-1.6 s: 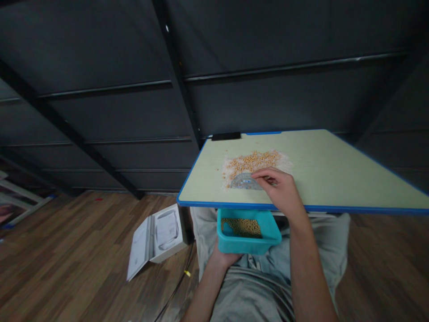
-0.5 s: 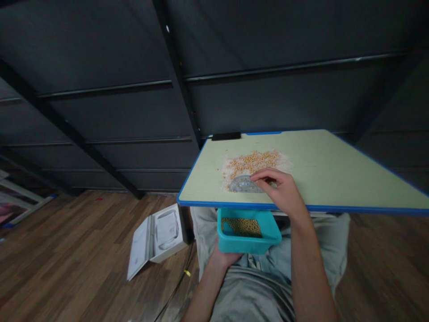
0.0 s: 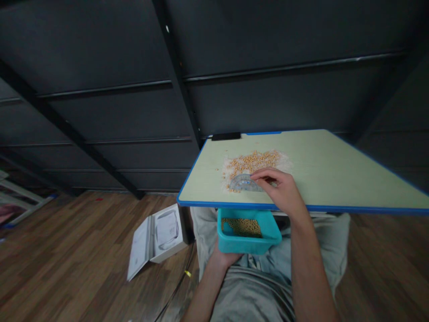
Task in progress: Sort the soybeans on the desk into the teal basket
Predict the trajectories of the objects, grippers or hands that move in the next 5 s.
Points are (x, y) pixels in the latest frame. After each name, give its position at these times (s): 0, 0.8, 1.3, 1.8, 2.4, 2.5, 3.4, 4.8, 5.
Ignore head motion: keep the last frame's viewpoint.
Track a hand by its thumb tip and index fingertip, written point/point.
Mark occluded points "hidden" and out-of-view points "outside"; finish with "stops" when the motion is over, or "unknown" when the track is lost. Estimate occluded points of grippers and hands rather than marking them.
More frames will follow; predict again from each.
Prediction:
clear plastic protractor: (245, 182) (241, 188) (241, 191) (241, 193) (245, 181) (246, 180) (241, 183) (237, 188) (238, 189)
right hand: (257, 179)/(251, 181) (253, 183)/(248, 186) (253, 186)/(249, 188) (251, 188)/(247, 189) (256, 178)/(251, 179) (257, 178)/(251, 179) (253, 182)/(248, 182) (249, 187)/(244, 188) (248, 187)/(244, 188)

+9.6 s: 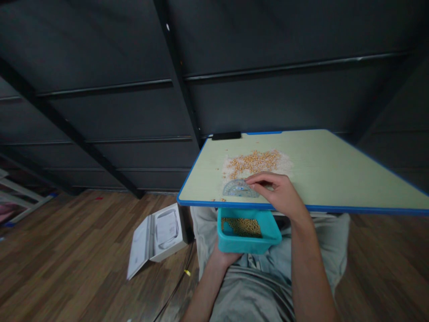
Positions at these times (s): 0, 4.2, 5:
clear plastic protractor: (241, 188) (224, 184) (224, 185)
left hand: (235, 220)/(246, 220) (233, 223)/(236, 217) (233, 223)/(236, 218)
right hand: (252, 185)/(246, 186) (232, 188)/(223, 190) (233, 188)/(224, 190)

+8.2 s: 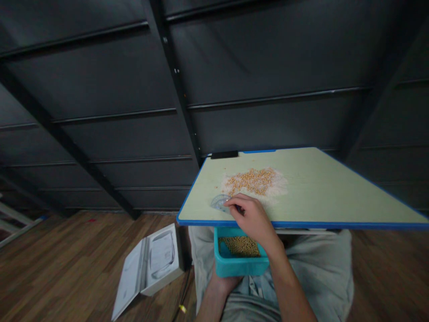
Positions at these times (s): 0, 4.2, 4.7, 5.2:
clear plastic protractor: (223, 203) (229, 190) (234, 185) (252, 184)
right hand: (231, 207)/(223, 209) (238, 197)/(230, 194) (246, 194)/(237, 191) (261, 191)/(255, 188)

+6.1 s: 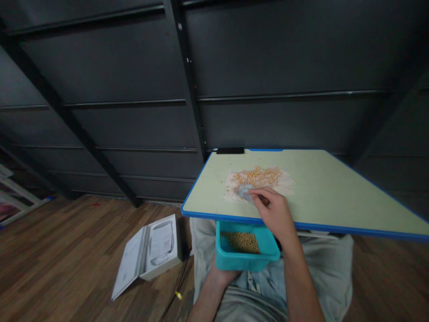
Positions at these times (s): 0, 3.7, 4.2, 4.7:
clear plastic protractor: (247, 192) (239, 201) stops
left hand: (237, 237)/(245, 231) (240, 233)/(245, 219) stops
right hand: (254, 195)/(247, 194) (248, 204)/(241, 205) stops

